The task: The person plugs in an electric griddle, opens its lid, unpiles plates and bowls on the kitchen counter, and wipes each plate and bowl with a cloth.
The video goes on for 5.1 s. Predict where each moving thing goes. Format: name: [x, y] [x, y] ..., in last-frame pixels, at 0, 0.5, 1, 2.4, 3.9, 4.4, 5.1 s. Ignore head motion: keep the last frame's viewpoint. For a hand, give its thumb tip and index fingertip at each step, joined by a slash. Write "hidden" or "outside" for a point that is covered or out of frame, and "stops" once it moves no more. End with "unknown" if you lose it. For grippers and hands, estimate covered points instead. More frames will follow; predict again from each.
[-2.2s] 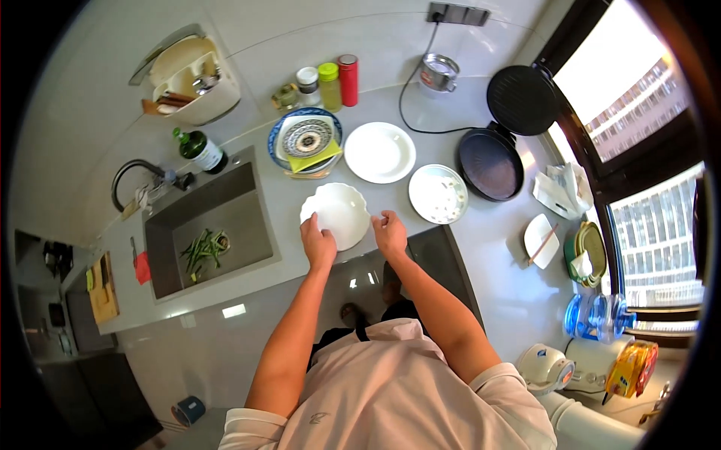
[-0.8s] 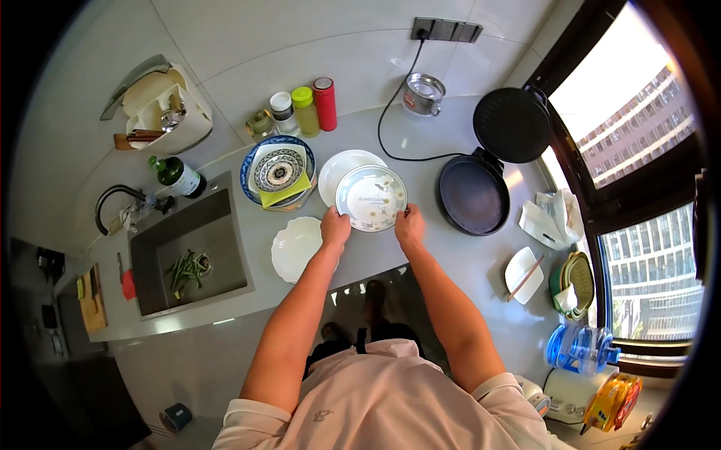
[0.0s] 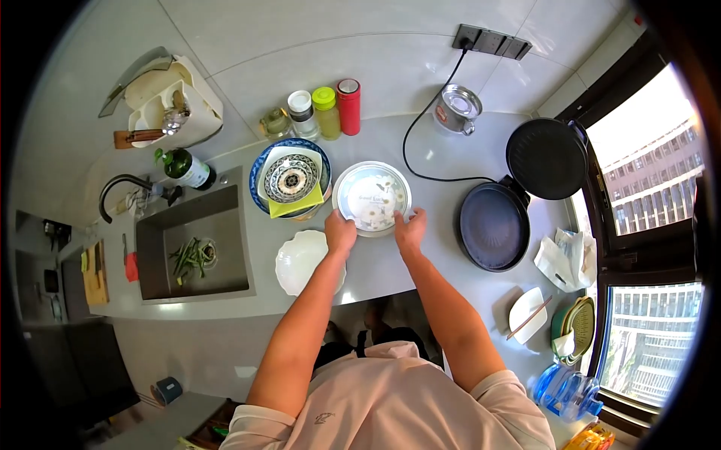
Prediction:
floral patterned plate: [373, 197] [376, 183] [383, 154] [379, 157] [388, 148] [387, 150] [397, 142]
large plain white plate: [371, 200] [374, 187] [382, 159] [379, 163] [386, 153] [386, 154] [396, 147]
black power cord: [404, 154] [404, 154] [404, 154] [404, 154] [408, 123] [404, 138] [404, 146]
left hand: [349, 218]/[346, 211] [353, 208]/[347, 202] [367, 195]/[358, 180] [353, 242]/[350, 221] [391, 179]/[383, 156] [371, 179]/[355, 166] [371, 189]/[357, 172]
right hand: [398, 212]/[415, 208] [396, 202]/[403, 208] [394, 181]/[394, 188] [381, 232]/[382, 232] [432, 162]/[430, 156] [410, 176]/[415, 176] [406, 187]/[411, 181]

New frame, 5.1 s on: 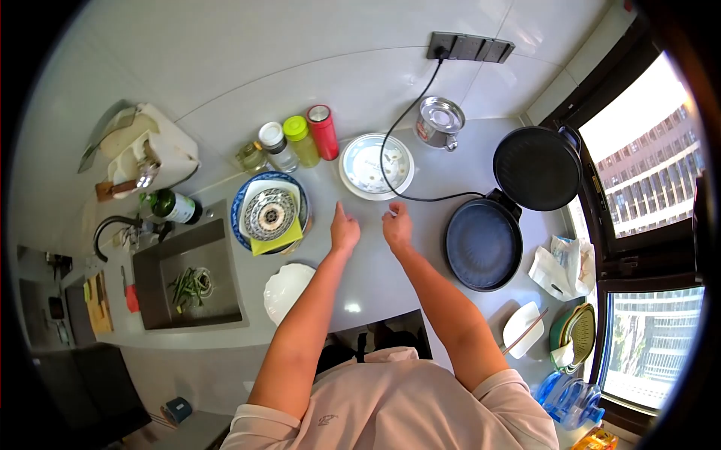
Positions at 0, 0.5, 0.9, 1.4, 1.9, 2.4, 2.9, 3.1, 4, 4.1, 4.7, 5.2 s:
white scalloped bowl: [291, 294] [291, 294] [291, 294] [291, 294] [291, 294] [296, 299] [317, 290] [338, 283] [353, 276] stops
stack of patterned dishes with green cloth: [270, 213] [270, 213] [271, 213] [295, 199] [300, 195] stops
white cloth with green trim: [562, 354] [562, 354] [562, 354] [562, 354] [562, 354] [562, 354] [562, 354] [562, 354] [562, 354] [562, 354] [563, 354] [564, 336]
left hand: [351, 218]/[337, 201] [265, 260]/[261, 251] [240, 232]/[254, 231] [268, 224]/[277, 226] [258, 250]/[263, 247] [262, 292]/[261, 283] [290, 301]/[290, 288] [311, 293]/[310, 281] [520, 334]/[526, 316] [539, 346]/[545, 330] [558, 355]/[563, 340] [565, 328]/[565, 330]
right hand: [388, 212]/[393, 206] [316, 243]/[317, 237] [309, 227]/[309, 221] [331, 213]/[328, 207] [331, 241]/[333, 235] [323, 286]/[328, 283] [348, 292]/[352, 283] [367, 291]/[374, 279] [533, 344]/[540, 337] [550, 362]/[554, 356] [563, 363]/[564, 364] [548, 349]/[554, 345]

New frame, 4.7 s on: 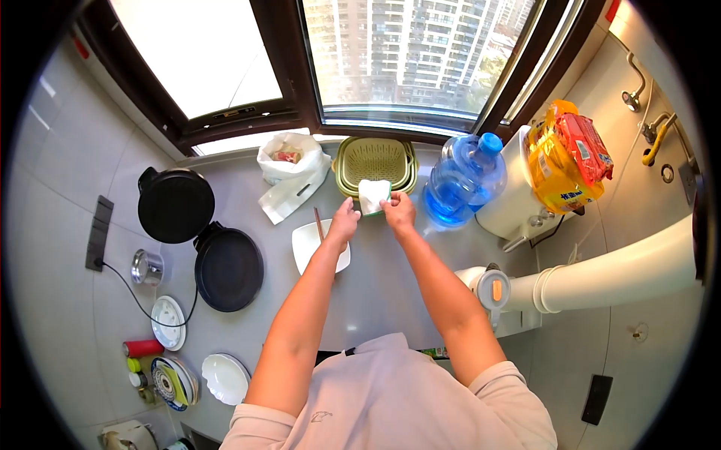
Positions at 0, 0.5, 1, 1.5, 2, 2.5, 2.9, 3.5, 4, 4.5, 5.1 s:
white scalloped bowl: [226, 379] [226, 379] [226, 379] [226, 379] [226, 379] [226, 375] [220, 392] [212, 434] [216, 448] outside outside
white cloth with green trim: [374, 196] [306, 221] [224, 339] [227, 372] [220, 382] [218, 381] [214, 395] [204, 432] [202, 444] [219, 443] [214, 449]
left hand: [359, 212]/[350, 198] [282, 228]/[298, 219] [207, 340]/[209, 330] [208, 384]/[204, 374] [211, 395]/[207, 394] [229, 396]/[228, 394] [227, 416]/[220, 408] outside/[210, 446] outside outside outside
right hand: [381, 201]/[390, 195] [300, 253]/[297, 245] [225, 325]/[216, 324] [216, 349]/[212, 347] [211, 367]/[204, 357] [226, 385]/[219, 381] [219, 403]/[205, 399] [201, 434]/[195, 435] [205, 444]/[199, 447] [225, 444]/[223, 447] [206, 443]/[199, 444]

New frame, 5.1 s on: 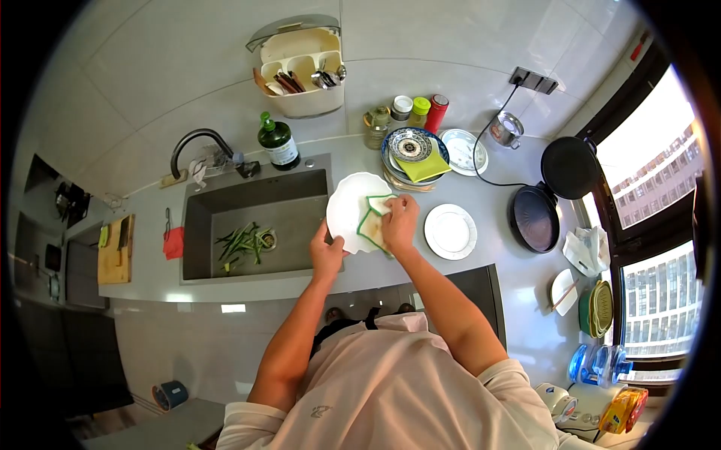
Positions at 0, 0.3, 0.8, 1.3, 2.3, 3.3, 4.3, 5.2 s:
white scalloped bowl: [360, 213] [376, 237] [368, 215] [372, 207] stops
white cloth with green trim: [376, 222] [365, 210] [403, 236] [416, 240] [465, 250] [410, 232] [229, 245] [273, 211]
white plate with thin rim lines: [451, 231] [451, 231] [451, 231] [451, 231] [450, 231] [387, 219] [248, 231] [240, 233]
left hand: [341, 237]/[335, 217] [348, 249]/[350, 227] [353, 241]/[348, 225] [360, 229]/[354, 218] [427, 237]/[423, 234] [375, 245]/[362, 224] [243, 263]/[233, 243] [237, 262]/[224, 243]
right hand: [390, 213]/[389, 204] [373, 205]/[367, 195] [410, 222]/[415, 219] [426, 234]/[425, 226] [476, 242]/[476, 237] [421, 226]/[420, 215] [242, 250]/[230, 237] [275, 212]/[270, 200]

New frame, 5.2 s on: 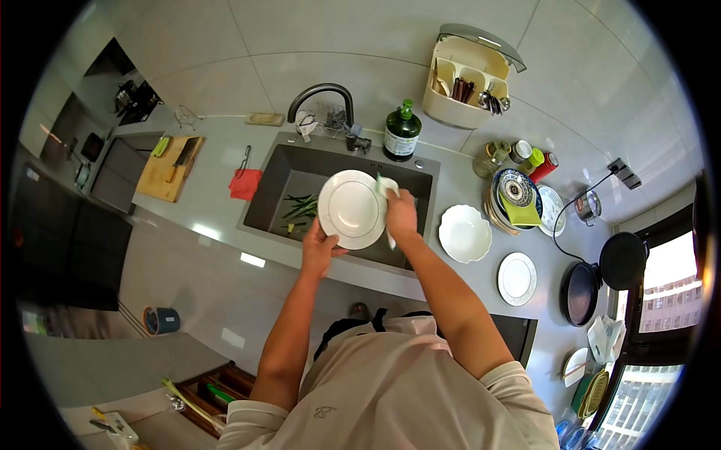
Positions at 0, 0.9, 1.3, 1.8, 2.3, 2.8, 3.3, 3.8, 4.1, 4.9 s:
white cloth with green trim: [389, 200] [376, 191] [379, 218] [365, 215] [423, 246] [490, 312] [522, 376] [516, 413] [523, 412] [535, 330]
white plate with thin rim lines: [354, 209] [353, 211] [357, 203] [362, 197] [384, 208] [493, 266] [544, 346] [538, 389] stops
left hand: [337, 237]/[328, 211] [337, 236]/[331, 211] [342, 230]/[334, 205] [345, 226]/[338, 200] [359, 232]/[357, 210] [468, 272]/[475, 254] [538, 340]/[541, 335] [537, 377]/[537, 376] [539, 375]/[538, 373] [502, 288]/[498, 287]
right hand: [390, 201]/[389, 188] [384, 206]/[380, 194] [384, 224]/[380, 213] [372, 231]/[364, 215] [430, 228]/[429, 225] [509, 290]/[503, 289] [540, 369]/[537, 368] [532, 411]/[528, 411] [536, 413]/[531, 414] [546, 323]/[543, 323]

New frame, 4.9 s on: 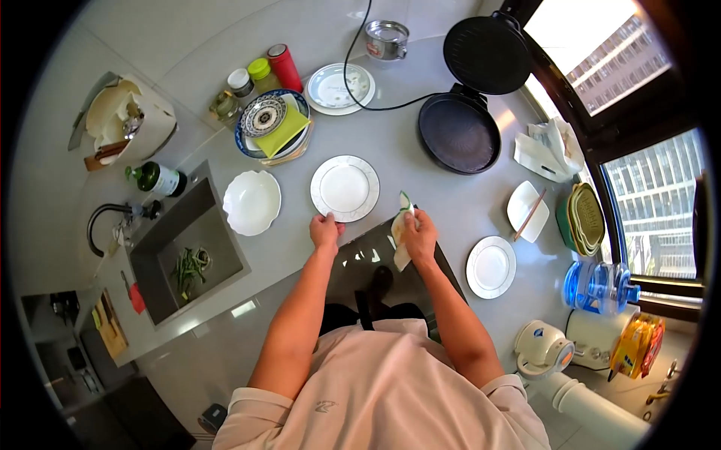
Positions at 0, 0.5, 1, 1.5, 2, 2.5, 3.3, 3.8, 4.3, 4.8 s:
white cloth with green trim: [401, 231] [390, 227] [299, 224] [152, 252] [149, 290] [168, 276] [135, 255] [153, 298] [161, 279] [148, 258]
white plate with thin rim lines: [345, 188] [343, 184] [262, 218] [159, 262] [150, 270] [146, 272] [153, 273] [155, 266] [151, 275] [160, 275]
left hand: [331, 213]/[330, 215] [330, 209]/[327, 205] [250, 253]/[246, 244] [163, 290]/[157, 283] [153, 299]/[146, 289] [149, 299]/[144, 291] [156, 300]/[151, 292] [158, 296]/[153, 288] [154, 302]/[150, 294] [160, 302]/[156, 292]
right hand: [408, 213]/[408, 213] [393, 210]/[395, 208] [294, 209]/[301, 201] [157, 258]/[152, 243] [157, 298]/[153, 296] [160, 264]/[157, 258] [138, 256]/[131, 237] [158, 301]/[147, 292] [169, 283]/[159, 276] [152, 253]/[142, 244]

